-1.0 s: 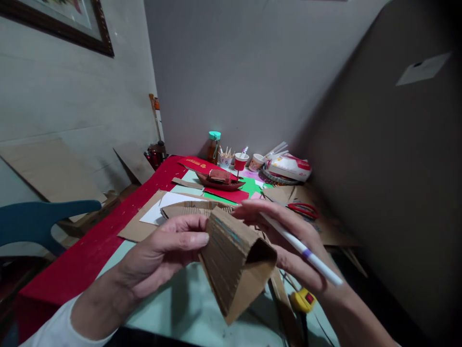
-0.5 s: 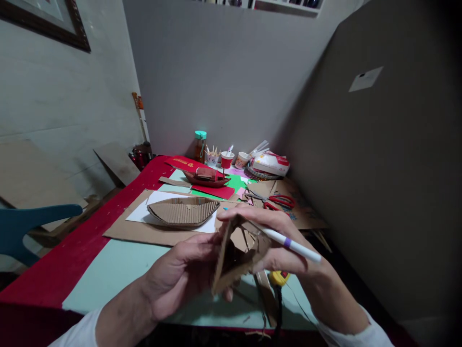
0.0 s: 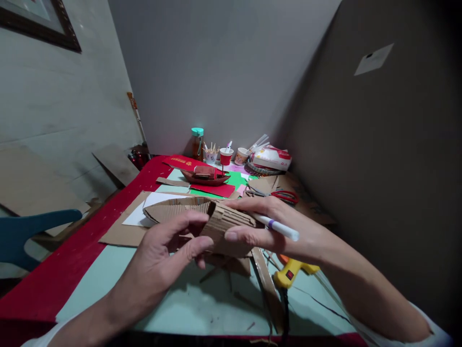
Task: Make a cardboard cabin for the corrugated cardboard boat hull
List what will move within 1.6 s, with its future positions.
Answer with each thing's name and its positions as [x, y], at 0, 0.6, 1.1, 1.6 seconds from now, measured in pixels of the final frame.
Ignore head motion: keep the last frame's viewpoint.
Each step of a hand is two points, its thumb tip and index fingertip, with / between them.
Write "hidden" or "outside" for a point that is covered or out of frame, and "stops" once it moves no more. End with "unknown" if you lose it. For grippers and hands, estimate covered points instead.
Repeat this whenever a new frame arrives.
folded cardboard cabin: [227, 229] [216, 206] [220, 209] [215, 211]
white marker with blue tip: [273, 225] [262, 226] [263, 226] [287, 204]
left hand: [214, 238]/[213, 229] [203, 203]/[195, 217] [214, 206]/[211, 222] [203, 210]/[200, 229]
right hand: [225, 236]/[207, 220] [226, 215]/[222, 193] [230, 216]/[224, 196] [267, 193]/[256, 192]

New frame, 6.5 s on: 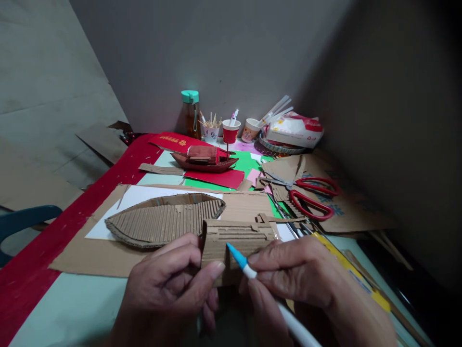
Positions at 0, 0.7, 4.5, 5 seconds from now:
white marker with blue tip: [274, 304] [265, 305] hidden [285, 311]
right hand: [253, 281]/[248, 286] [239, 285]/[260, 314] unknown

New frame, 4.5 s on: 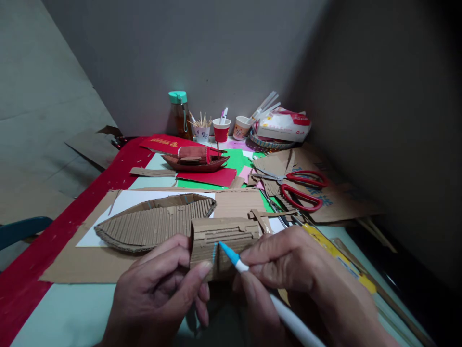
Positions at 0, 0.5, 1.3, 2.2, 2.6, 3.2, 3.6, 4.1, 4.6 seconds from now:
folded cardboard cabin: [224, 247] [222, 246] [214, 243] [211, 242] stops
white marker with blue tip: hidden [269, 301] [294, 296] [302, 297] [298, 295] [285, 297] [284, 296] [286, 295] [272, 303]
left hand: [202, 259]/[206, 297] [202, 259]/[206, 296] [195, 259]/[197, 304] [194, 256]/[196, 295] [192, 256]/[194, 293] [188, 248]/[189, 286] [190, 249]/[187, 288] [190, 250]/[186, 286] [193, 247]/[189, 286]

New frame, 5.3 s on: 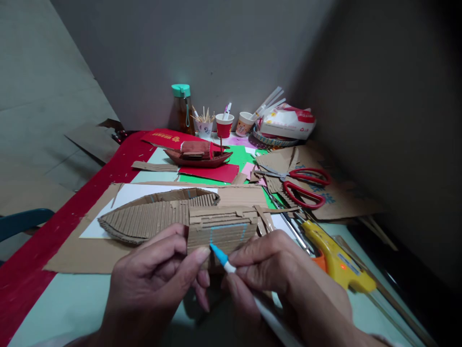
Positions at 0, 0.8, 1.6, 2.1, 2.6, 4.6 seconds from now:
folded cardboard cabin: [221, 236] [216, 233] [199, 216] [183, 197] [217, 218] [157, 210]
white marker with blue tip: [258, 302] [273, 298] [321, 273] [253, 221] hidden [239, 218]
left hand: [209, 250]/[205, 282] [202, 247]/[201, 275] [185, 225]/[186, 249] [175, 202]/[181, 210] [198, 230]/[215, 216] [148, 181]/[145, 176]
right hand: [230, 265]/[243, 299] [249, 263]/[258, 287] [284, 238]/[287, 244] [262, 213]/[238, 206] [269, 208]/[252, 219] [299, 194]/[297, 181]

